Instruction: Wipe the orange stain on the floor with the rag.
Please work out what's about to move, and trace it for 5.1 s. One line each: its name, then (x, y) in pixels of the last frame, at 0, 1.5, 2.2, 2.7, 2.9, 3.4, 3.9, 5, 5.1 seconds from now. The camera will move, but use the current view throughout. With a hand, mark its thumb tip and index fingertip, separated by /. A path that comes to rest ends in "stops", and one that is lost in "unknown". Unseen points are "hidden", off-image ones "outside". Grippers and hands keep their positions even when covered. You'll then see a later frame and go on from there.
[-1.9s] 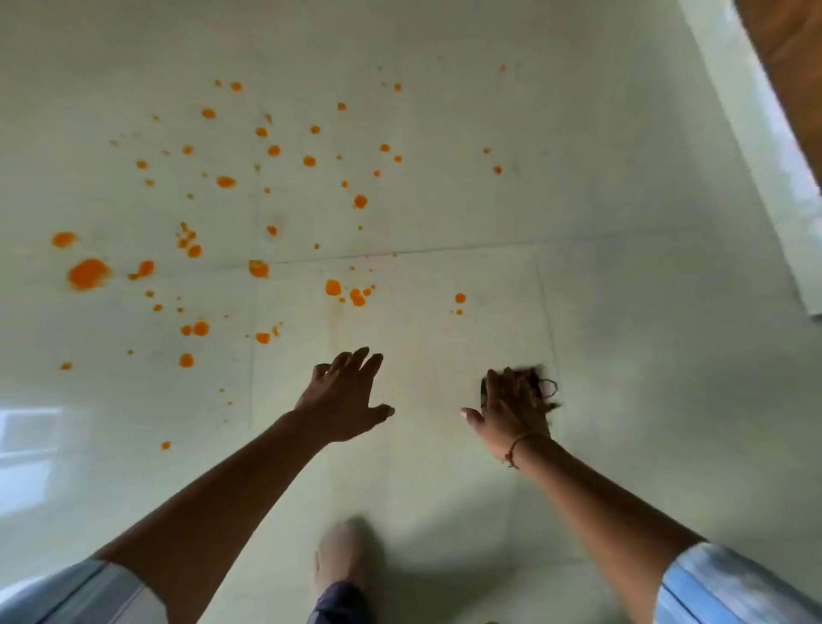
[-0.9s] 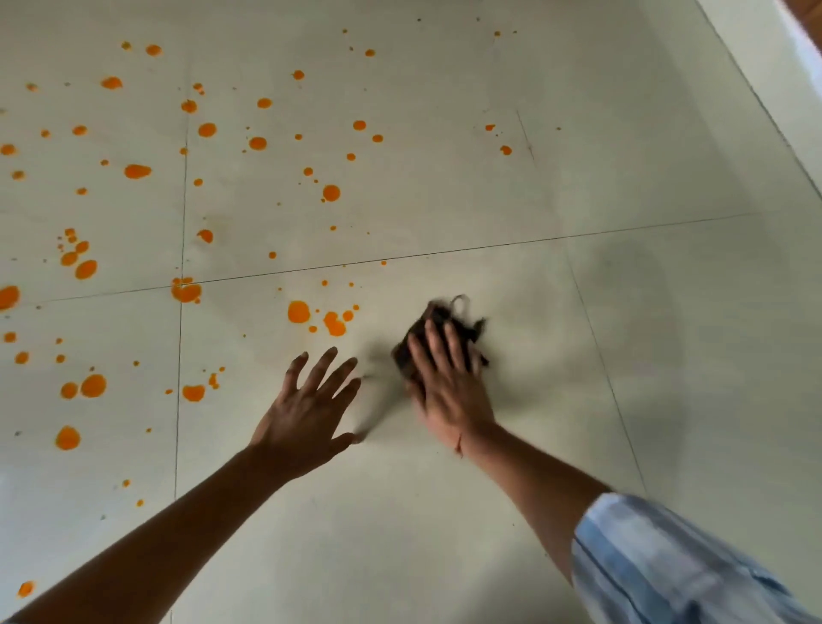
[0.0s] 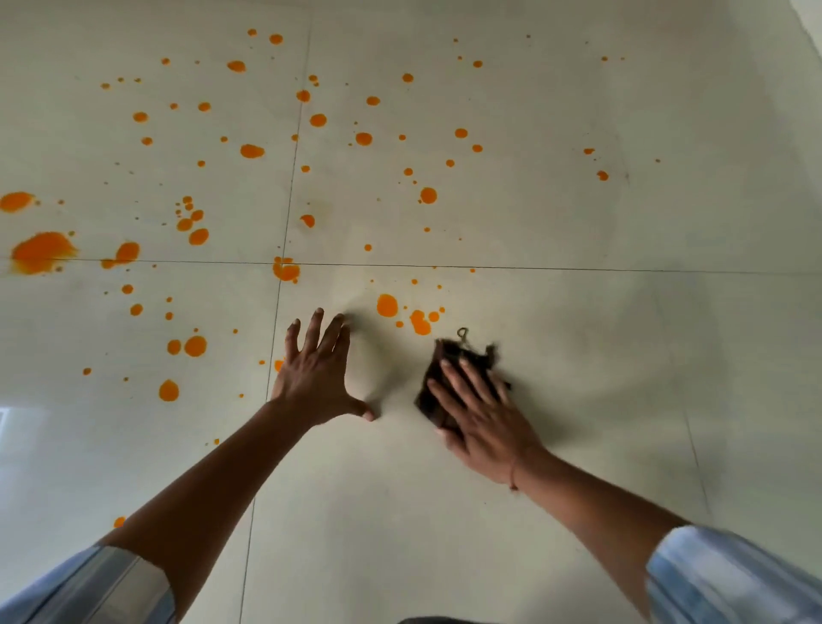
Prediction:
dark brown rag: (459, 382) (480, 269) (446, 322) (401, 296) (433, 351) (368, 327) (358, 350) (251, 379) (299, 413)
left hand: (378, 414)/(342, 323) (405, 396)/(346, 315) (377, 398)/(331, 324) (380, 387)/(332, 323) (378, 388)/(330, 325) (357, 460)/(298, 392) (350, 456)/(288, 401) (271, 494)/(155, 455) (253, 515)/(129, 477)
right hand: (444, 431)/(437, 381) (459, 299)/(459, 267) (440, 362)/(422, 322) (388, 333)/(385, 297) (432, 399)/(414, 355) (360, 371)/(347, 333) (355, 391)/(339, 351) (258, 428)/(233, 388) (316, 461)/(278, 427)

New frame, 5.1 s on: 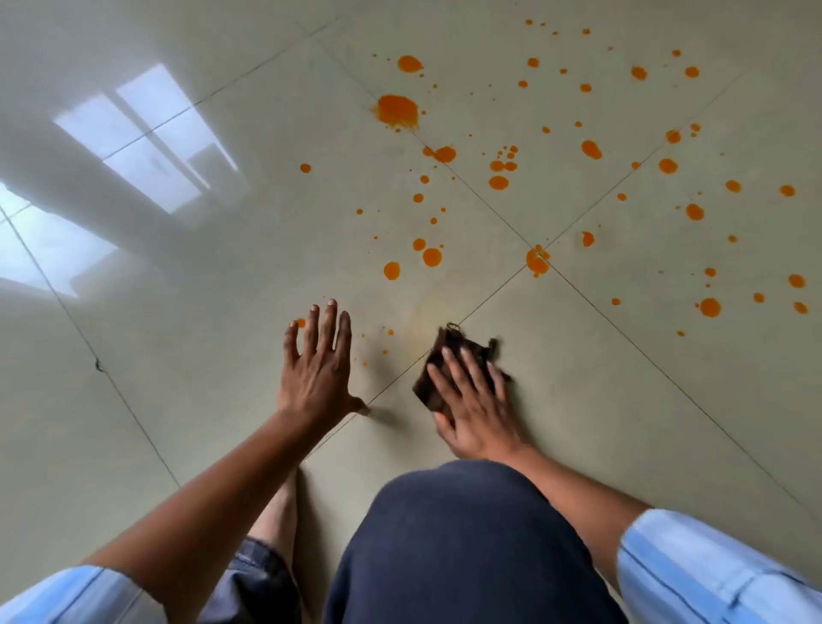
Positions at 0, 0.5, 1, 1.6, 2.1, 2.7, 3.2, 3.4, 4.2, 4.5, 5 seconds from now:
dark brown rag: (457, 371) (408, 347) (308, 310) (381, 311) (428, 227) (410, 252) (378, 223) (348, 172) (323, 161) (320, 144) (302, 201)
left hand: (374, 405)/(341, 306) (337, 406)/(269, 323) (322, 409)/(256, 329) (283, 393)/(271, 293) (346, 318)/(327, 228) (356, 306)/(324, 216) (321, 285)/(292, 198) (275, 246)/(236, 170) (265, 249)/(234, 168) stops
right hand: (438, 415)/(435, 365) (395, 388)/(386, 342) (294, 351)/(284, 313) (367, 353)/(362, 314) (397, 250)/(413, 220) (389, 289)/(392, 247) (358, 257)/(361, 221) (325, 201)/(336, 172) (303, 192)/(308, 162) (291, 170)/(297, 141) (285, 232)/(278, 210)

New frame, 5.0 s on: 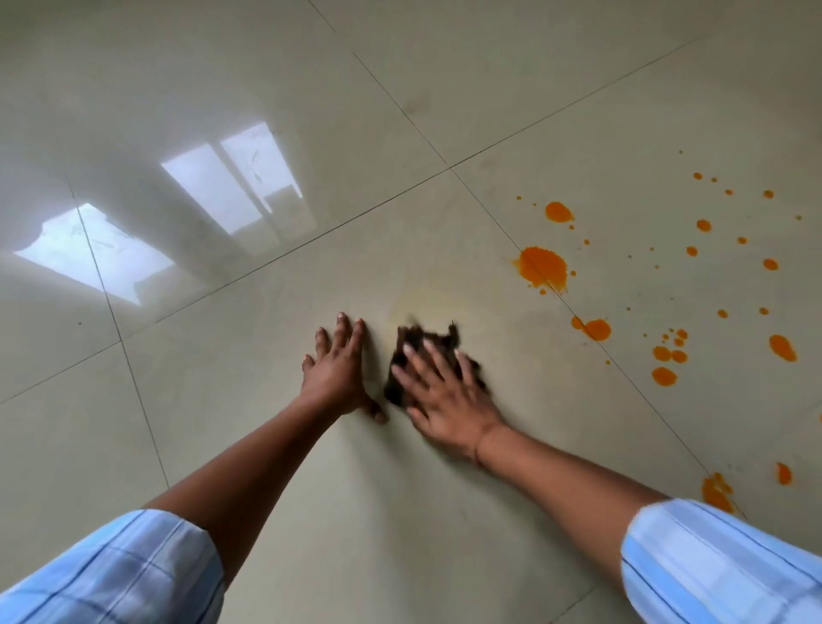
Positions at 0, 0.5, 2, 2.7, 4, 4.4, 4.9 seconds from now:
dark brown rag: (429, 368) (465, 344) (609, 334) (569, 362) (567, 264) (555, 269) (552, 253)
left hand: (382, 421)/(355, 317) (366, 428)/(337, 323) (489, 419)/(480, 309) (491, 417)/(485, 307) (464, 316)/(491, 231) (466, 316)/(488, 229) (467, 315)/(476, 224)
right hand: (410, 409)/(399, 369) (443, 373)/(438, 337) (568, 343)/(590, 311) (557, 401)/(541, 357) (533, 280)/(544, 255) (525, 292)/(535, 259) (516, 270)/(533, 247)

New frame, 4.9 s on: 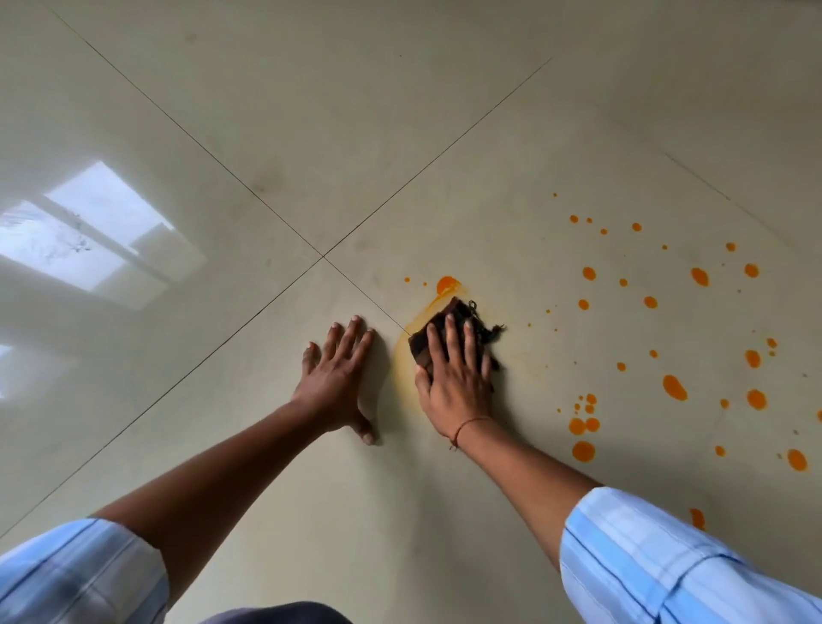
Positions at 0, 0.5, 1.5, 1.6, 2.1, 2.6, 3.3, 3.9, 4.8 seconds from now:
dark brown rag: (453, 341) (450, 366) (448, 365) (447, 365) (438, 394) (423, 419) (446, 351) (424, 311) (423, 424)
left hand: (377, 441)/(366, 326) (377, 441)/(366, 325) (376, 441)/(366, 326) (376, 441)/(366, 327) (375, 441)/(367, 326) (371, 430)/(368, 326) (374, 441)/(368, 326) (373, 437)/(346, 315) (343, 438)/(330, 314)
right hand: (420, 371)/(433, 333) (447, 348)/(450, 340) (433, 344)/(456, 308) (435, 342)/(449, 323) (398, 450)/(397, 434) (393, 410)/(410, 425) (422, 328)/(454, 294) (381, 303)/(419, 266) (399, 428)/(396, 374)

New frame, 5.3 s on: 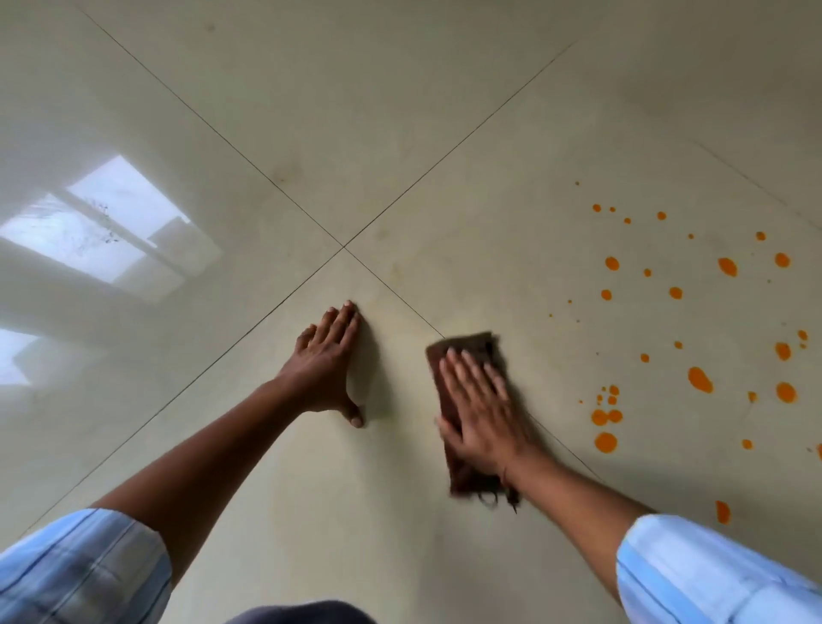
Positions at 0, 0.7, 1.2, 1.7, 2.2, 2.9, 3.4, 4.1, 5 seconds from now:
dark brown rag: (471, 416) (585, 471) (643, 508) (714, 542) (675, 556) (732, 606) (742, 506) (718, 464) (655, 335)
left hand: (366, 427)/(353, 306) (497, 444)/(519, 334) (532, 469)/(589, 380) (541, 476)/(632, 417) (564, 500)/(633, 417) (628, 550)/(718, 486) (581, 443)/(638, 360) (582, 435)/(643, 353) (534, 363)/(539, 261)
right hand: (439, 413)/(449, 359) (544, 450)/(585, 412) (612, 472)/(656, 447) (691, 497)/(742, 497) (645, 520)/(696, 504) (707, 562)/(763, 555) (710, 486)/(743, 445) (689, 448)/(717, 411) (625, 314)/(656, 289)

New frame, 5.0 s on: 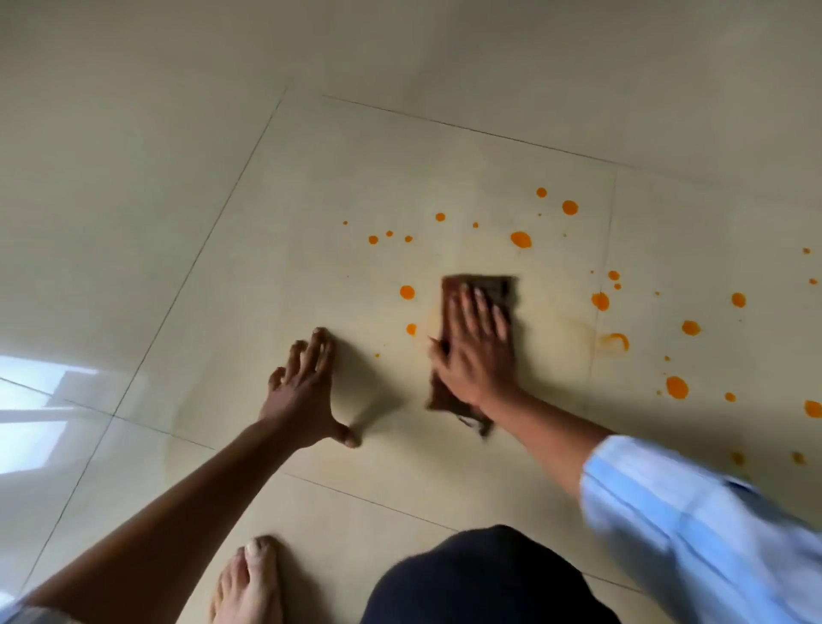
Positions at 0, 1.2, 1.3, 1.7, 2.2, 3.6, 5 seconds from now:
dark brown rag: (474, 347) (345, 368) (306, 311) (304, 288) (269, 253) (357, 283) (465, 229)
left hand: (359, 443)/(325, 331) (210, 432)/(195, 327) (213, 392)/(193, 300) (217, 296)/(201, 260) (207, 292)/(204, 262) (278, 232)/(277, 206) (378, 256)/(361, 202)
right hand: (436, 341)/(459, 298) (310, 390)/(301, 335) (268, 323)/(274, 275) (269, 294)/(281, 250) (234, 250)/(258, 215) (330, 276)/(352, 236) (434, 216)/(466, 189)

